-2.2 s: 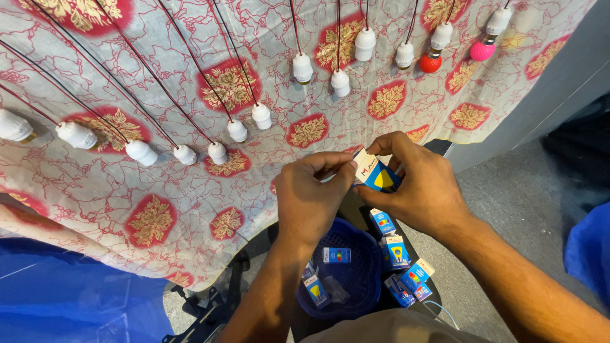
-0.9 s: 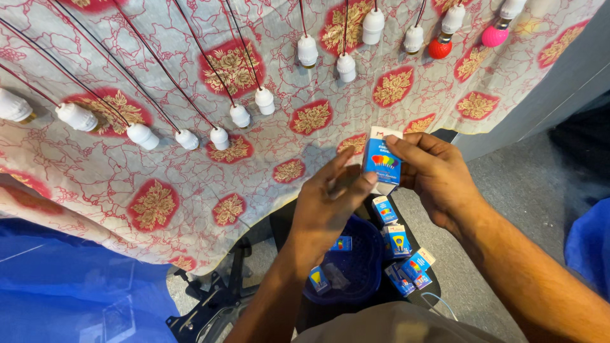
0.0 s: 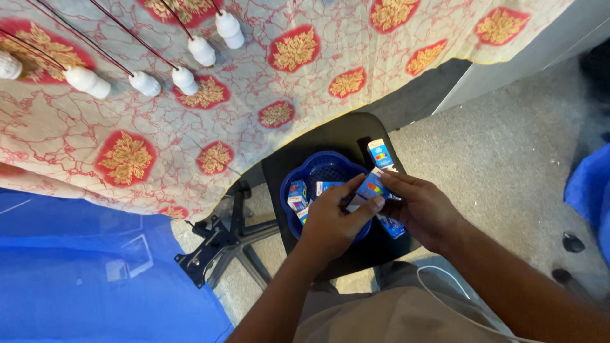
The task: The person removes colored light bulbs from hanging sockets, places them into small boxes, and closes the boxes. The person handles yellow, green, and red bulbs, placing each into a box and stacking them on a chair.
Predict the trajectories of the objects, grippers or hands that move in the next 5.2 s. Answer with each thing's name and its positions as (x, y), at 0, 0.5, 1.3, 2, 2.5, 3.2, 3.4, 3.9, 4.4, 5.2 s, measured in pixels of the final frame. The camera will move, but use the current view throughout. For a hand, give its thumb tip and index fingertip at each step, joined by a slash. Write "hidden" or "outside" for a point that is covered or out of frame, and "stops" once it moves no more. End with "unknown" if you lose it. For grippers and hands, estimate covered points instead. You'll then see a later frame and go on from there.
blue bulb box with yellow bulb picture: (370, 191) (387, 182) (382, 139) (375, 137) (373, 137) (374, 131) (376, 132) (366, 139) (355, 143) (338, 97)
blue bulb box with red bulb picture: (380, 154) (380, 154) (380, 154) (380, 154) (380, 154) (380, 154) (380, 154) (380, 154) (368, 139) (373, 96)
left hand: (379, 202)/(368, 181) (387, 193)/(387, 186) (366, 174)/(368, 176) (354, 179)/(356, 179) (342, 188)/(344, 189) (339, 194)/(342, 194) stops
right hand: (389, 177)/(372, 175) (402, 189)/(403, 171) (392, 142)/(395, 139) (385, 144)/(388, 143) (381, 143)/(389, 141) (375, 139)/(386, 130) (377, 139)/(386, 133) (371, 141)/(391, 129) (368, 136)/(385, 135) (375, 112)/(375, 85)

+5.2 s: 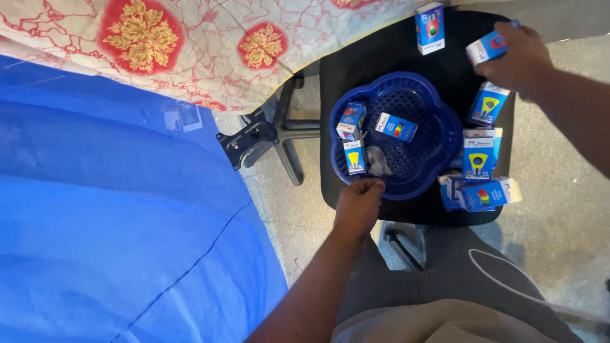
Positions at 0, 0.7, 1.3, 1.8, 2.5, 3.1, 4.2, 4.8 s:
blue bulb box with yellow bulb picture: (430, 29) (426, 34) (429, 61) (419, 66) hidden hidden hidden hidden
blue bulb box with red bulb picture: (490, 46) outside stops
blue bulb box with white flaps: (396, 127) (396, 127) (396, 127) (396, 127) (394, 145) (399, 223) stops
left hand: (382, 184)/(384, 185) (378, 180)/(377, 178) (372, 176)/(373, 177) (371, 177)/(370, 176) (362, 177)/(364, 177) (394, 159)/(396, 157) outside unknown
right hand: (478, 71)/(499, 24) (436, 61)/(424, 9) (429, 72)/(439, 43) (435, 80)/(431, 65) (395, 153)/(396, 145) (447, 123)/(450, 113) unknown

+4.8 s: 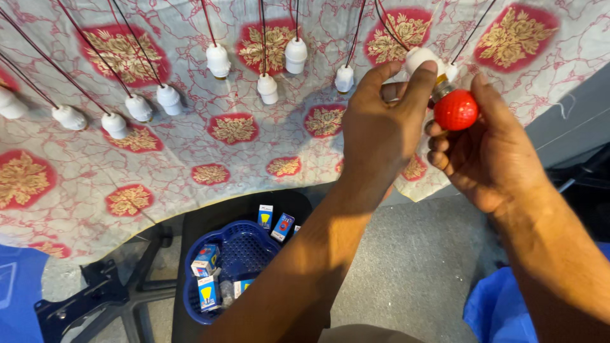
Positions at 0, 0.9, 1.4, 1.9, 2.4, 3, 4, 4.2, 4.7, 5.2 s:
red light bulb: (455, 109) (440, 98) (435, 106) (409, 139) (381, 159) (321, 207) (176, 256) (185, 268) (258, 263) (297, 268)
white hanging bulb socket: (422, 63) (392, 82) (376, 93) (335, 113) (346, 91) stops
left hand: (429, 71)/(411, 75) (399, 76)/(400, 74) (384, 93)/(379, 77) (360, 108)/(345, 91) (362, 116)/(353, 103) (306, 192)/(313, 189) (162, 245)/(174, 231) (169, 249)/(182, 237) (220, 255)/(223, 254) (266, 282)/(262, 271)
right hand: (485, 79)/(439, 108) (467, 70)/(425, 96) (445, 105)/(429, 85) (426, 127)/(408, 124) (396, 152)/(381, 148) (333, 212)/(323, 189) (158, 265)/(173, 247) (167, 279)/(188, 257) (254, 260)/(260, 255) (291, 271)/(298, 261)

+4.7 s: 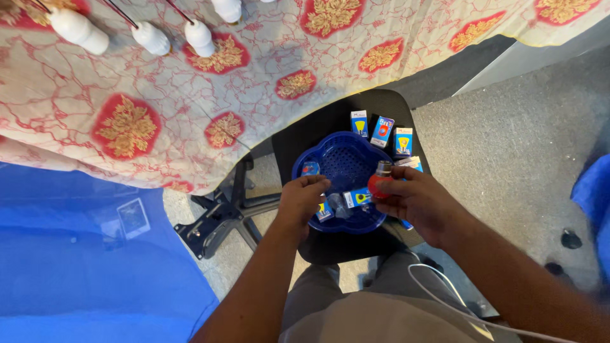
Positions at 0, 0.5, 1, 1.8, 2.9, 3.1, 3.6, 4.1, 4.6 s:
blue bulb box with white flaps: (358, 197) (358, 197) (373, 182) (437, 166) hidden hidden hidden hidden hidden
red light bulb: (381, 184) (417, 183) (413, 185) (439, 134) (532, 96) (564, 92) outside outside outside
left hand: (328, 183)/(327, 180) (362, 202)/(352, 192) (365, 200)/(350, 189) (372, 169)/(377, 123) (472, 202)/(510, 77) (495, 202)/(518, 72) (499, 201)/(525, 69) (475, 166)/(490, 44) (441, 64)/(438, 75)
right hand: (380, 181)/(378, 175) (415, 187)/(413, 176) (411, 190)/(411, 176) (401, 144)/(402, 138) (457, 137)/(464, 97) (487, 123)/(478, 85) (505, 128)/(523, 90) (574, 76)/(596, 78) (563, 120)/(580, 69)

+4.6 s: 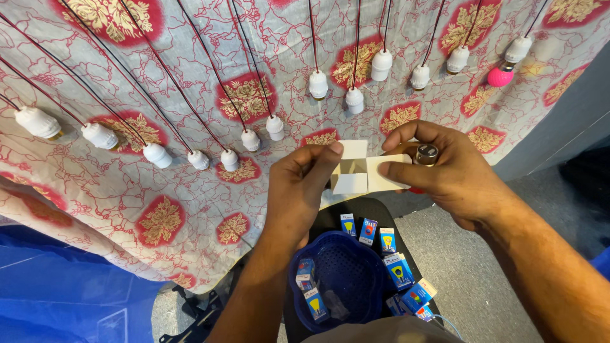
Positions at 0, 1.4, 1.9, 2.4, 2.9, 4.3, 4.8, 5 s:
blue bulb box with white flaps: (351, 171) (337, 181) (327, 177) (317, 192) (297, 195) stops
red light bulb: (423, 166) (375, 192) (376, 178) (361, 180) (373, 154) (325, 144) (317, 177) (319, 184)
left hand: (338, 153)/(343, 158) (326, 153)/(329, 160) (343, 191)/(318, 157) (334, 213)/(313, 174) (319, 204)/(289, 177) (319, 200)/(287, 169) (321, 205)/(293, 165) (321, 209)/(298, 166)
right hand: (385, 170)/(387, 154) (350, 207)/(346, 188) (350, 193)/(343, 169) (340, 206)/(326, 168) (343, 171)/(343, 137) (355, 141)/(344, 145) (340, 180)/(331, 162) (340, 187)/(332, 171)

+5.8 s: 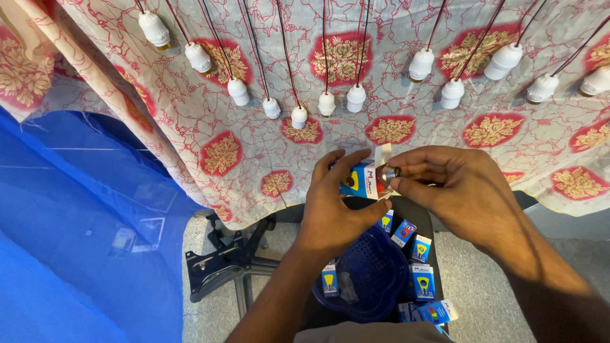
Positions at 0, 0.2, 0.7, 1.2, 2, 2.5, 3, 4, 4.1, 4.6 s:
blue bulb box with white flaps: (360, 182) (368, 184) (366, 185) (367, 183) (383, 180) (383, 172) (376, 172) (399, 184) (402, 182) (408, 174)
red light bulb: (384, 177) (391, 178) (387, 185) hidden hidden (394, 169) (386, 168) (398, 174) (402, 171) hidden
left hand: (389, 207)/(364, 148) (393, 214)/(374, 160) (390, 211)/(371, 160) (389, 210)/(373, 158) (409, 210)/(396, 163) (410, 195)/(397, 157) (400, 186)/(385, 158) (382, 148)/(402, 159) (392, 151)/(408, 155) (417, 160)/(414, 152)
right hand: (397, 186)/(389, 169) (393, 189)/(395, 179) (389, 193)/(392, 184) (388, 190)/(393, 183) (404, 187)/(419, 173) (432, 179)/(438, 171) (484, 168)/(491, 157) (428, 191)/(432, 159) (431, 186)/(434, 156) (439, 178)/(452, 146)

